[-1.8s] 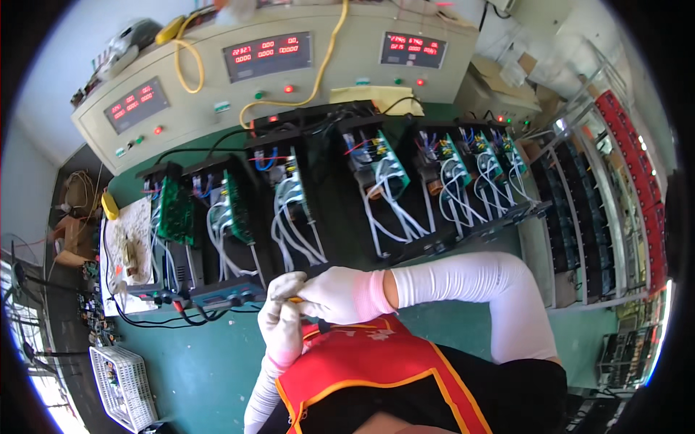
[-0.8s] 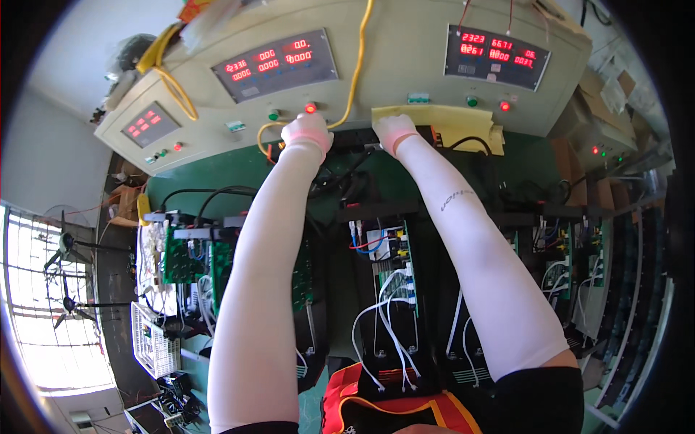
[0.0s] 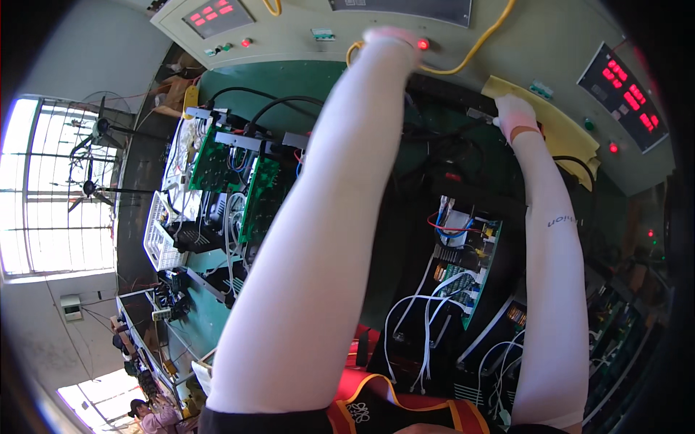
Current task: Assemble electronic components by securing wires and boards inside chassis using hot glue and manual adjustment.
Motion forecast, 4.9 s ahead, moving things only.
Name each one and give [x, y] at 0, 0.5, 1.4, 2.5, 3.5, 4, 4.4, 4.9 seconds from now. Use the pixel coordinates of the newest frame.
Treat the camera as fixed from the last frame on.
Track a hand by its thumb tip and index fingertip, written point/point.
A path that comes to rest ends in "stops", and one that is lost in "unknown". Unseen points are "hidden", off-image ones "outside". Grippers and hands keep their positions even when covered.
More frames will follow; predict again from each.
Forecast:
white hot glue gun with orange trigger: [189, 165] [189, 165] [189, 165] [189, 165] [189, 165] [187, 165] [95, 164] [138, 143]
small orange screwdriver: hidden hidden [231, 324] [211, 249] [221, 271] [230, 307] [215, 304] [180, 266]
left hand: [403, 57]/[402, 46] [85, 208]/[76, 200] [231, 323]/[235, 320] [213, 252]/[222, 253] [190, 183]/[183, 163] [183, 169]/[189, 153] [109, 163]/[122, 151] [154, 163]/[163, 145]
right hand: [502, 119]/[501, 110] [501, 109]/[504, 98] [214, 350]/[220, 342] [243, 281]/[249, 275] [215, 266]/[219, 263] [226, 298]/[231, 292] [214, 292]/[215, 284] [182, 248]/[181, 236]

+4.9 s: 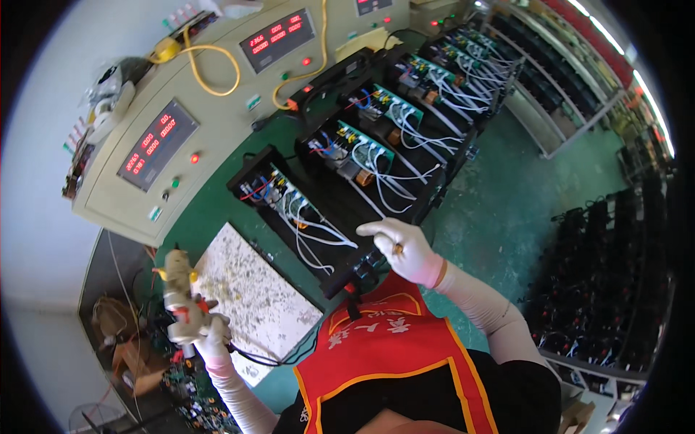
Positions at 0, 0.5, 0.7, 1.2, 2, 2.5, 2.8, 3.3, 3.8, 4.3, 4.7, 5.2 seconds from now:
white hot glue gun with orange trigger: [185, 304] [240, 288] [244, 290] [234, 288] [242, 287] [248, 295] [254, 276] [275, 224] [275, 219] [267, 220] [273, 219] [285, 213]
small orange screwdriver: [396, 250] [396, 282] [395, 285] [406, 292] [444, 269] [261, 157] [252, 154] [256, 140] [254, 140] [256, 143] [261, 141] [262, 142]
left hand: [221, 318]/[208, 301] [250, 307]/[229, 296] [251, 307]/[228, 295] [240, 310]/[220, 295] [235, 291]/[238, 285] [256, 316]/[243, 297] [257, 298]/[241, 278] [258, 243]/[253, 237] [252, 234]/[248, 231] [242, 229]/[237, 237] [249, 232]/[246, 240] [268, 237]/[261, 237]
right hand: [377, 236]/[364, 229] [385, 278]/[379, 273] [387, 284]/[381, 281] [400, 293]/[393, 290] [434, 266]/[425, 260] [269, 161]/[248, 153] [261, 165]/[244, 159] [266, 163]/[259, 152] [262, 164]/[258, 151] [259, 167]/[255, 152] [267, 158]/[257, 153] [269, 158]/[257, 155]

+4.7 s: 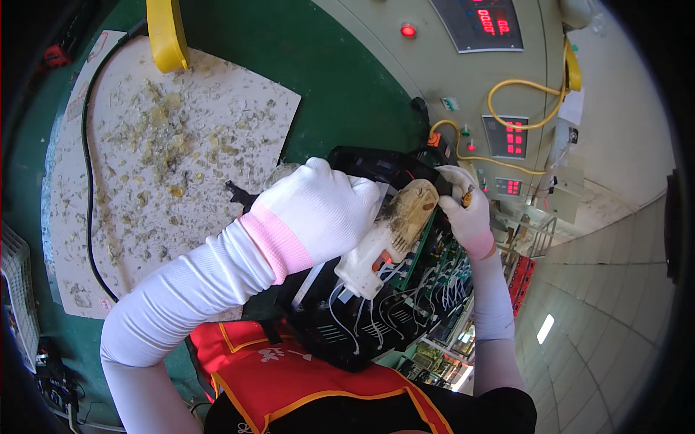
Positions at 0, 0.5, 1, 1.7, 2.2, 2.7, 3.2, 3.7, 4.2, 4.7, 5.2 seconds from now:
white hot glue gun with orange trigger: [382, 243] [383, 245] [375, 240] [362, 231] [382, 242] [379, 241] [341, 190] [322, 172] [274, 169] [222, 194] [222, 194]
small orange screwdriver: [467, 199] [468, 202] [468, 202] [466, 201] [468, 201] [465, 199] [456, 191] [440, 169] [438, 152] stops
left hand: [354, 208]/[337, 206] [342, 229]/[338, 217] [339, 232]/[350, 209] [339, 238]/[339, 216] [354, 242]/[356, 224] [340, 240]/[344, 225] [339, 227]/[334, 213] [338, 219]/[332, 196] [245, 254]/[230, 188] [118, 222]/[90, 187] [136, 252]/[126, 226]
right hand: [442, 198]/[439, 171] [442, 201]/[438, 172] [441, 202]/[438, 173] [441, 201]/[437, 172] [441, 201]/[437, 173] [441, 200]/[436, 173] [435, 195]/[434, 166] [424, 177]/[429, 147] [419, 163]/[427, 133] stops

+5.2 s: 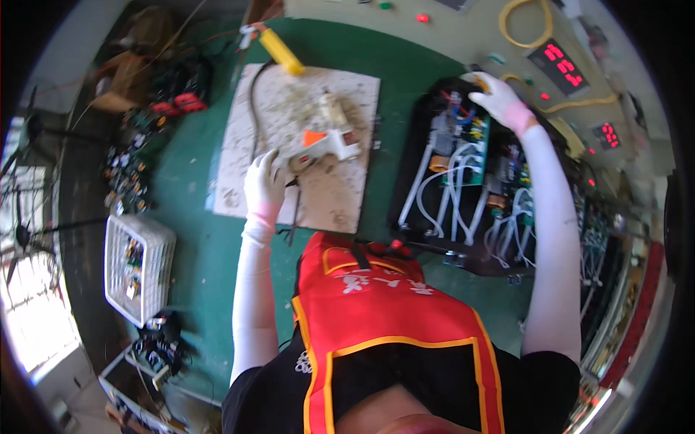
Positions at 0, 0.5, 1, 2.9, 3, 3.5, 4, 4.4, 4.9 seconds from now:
white hot glue gun with orange trigger: [335, 132] [335, 132] [335, 132] [335, 132] [335, 132] [314, 120] [305, 67] [443, 114] [446, 120]
small orange screwdriver: [482, 85] [482, 83] [503, 81] [516, 102] [535, 156] [541, 336] [465, 300] [457, 278] [441, 263]
left hand: [280, 169]/[276, 150] [321, 169]/[314, 133] [325, 160]/[323, 129] [321, 160]/[314, 131] [319, 158]/[314, 129] [289, 136]/[289, 128] [239, 132]/[292, 44] [417, 140]/[418, 128] [427, 148]/[429, 151]
right hand: [473, 95]/[468, 76] [471, 98]/[468, 78] [486, 98]/[482, 72] [520, 85]/[522, 76] [577, 117]/[573, 111] [538, 328]/[539, 318] [460, 291]/[458, 282] [458, 261]/[470, 251] [446, 248]/[455, 237]

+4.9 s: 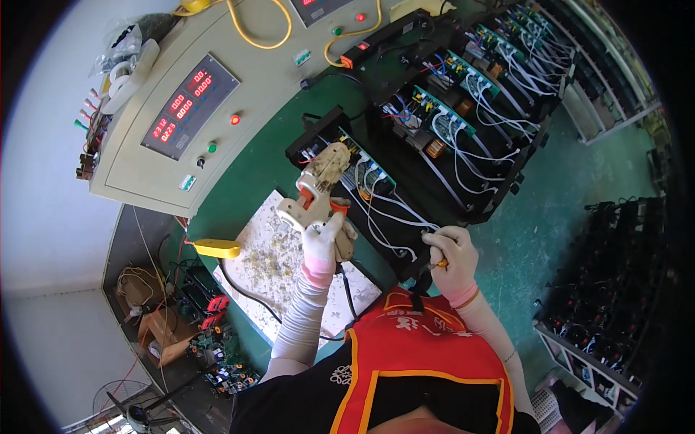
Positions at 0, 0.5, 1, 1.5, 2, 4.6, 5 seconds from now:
white hot glue gun with orange trigger: [316, 195] [315, 190] [314, 191] [313, 183] [314, 207] [332, 215] [335, 218]
left hand: [339, 213]/[346, 206] [336, 211]/[343, 209] [331, 211]/[336, 205] [329, 210]/[327, 202] [330, 233]/[336, 223] [342, 246]/[339, 235] [342, 249]/[341, 239]

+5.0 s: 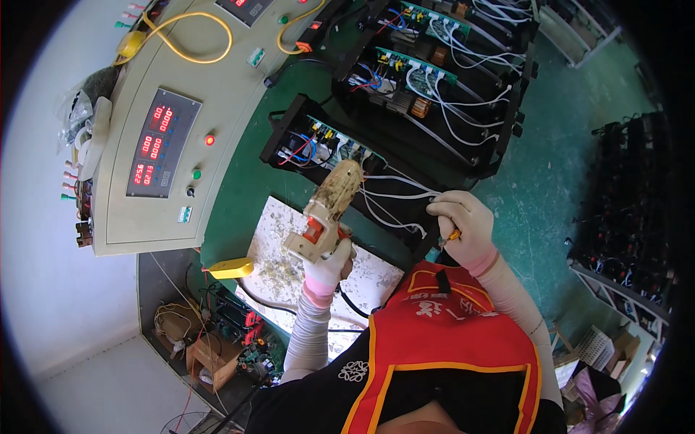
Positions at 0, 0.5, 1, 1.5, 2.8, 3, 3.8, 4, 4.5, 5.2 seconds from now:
white hot glue gun with orange trigger: [327, 214] [330, 216] [337, 217] [320, 218] [384, 245] [387, 242] [379, 266] [375, 267] [386, 251] [387, 257]
small orange screwdriver: [454, 235] [453, 235] [455, 235] [465, 234] [486, 300] [483, 302] [497, 310] [496, 308] [486, 304] [483, 301]
left hand: [348, 241]/[344, 231] [351, 241]/[346, 232] [358, 242]/[353, 233] [340, 249]/[337, 238] [368, 279]/[386, 263] [369, 280]/[386, 270] [358, 297]/[371, 288] [357, 300]/[372, 286] [370, 286]/[387, 270] [371, 294]/[384, 280]
right hand: [441, 214]/[434, 207] [441, 214]/[434, 207] [442, 214]/[435, 207] [454, 214]/[444, 207] [478, 286]/[480, 244] [477, 285]/[478, 246] [482, 298]/[487, 259] [481, 296]/[486, 256] [472, 289]/[478, 249] [471, 287]/[474, 245]

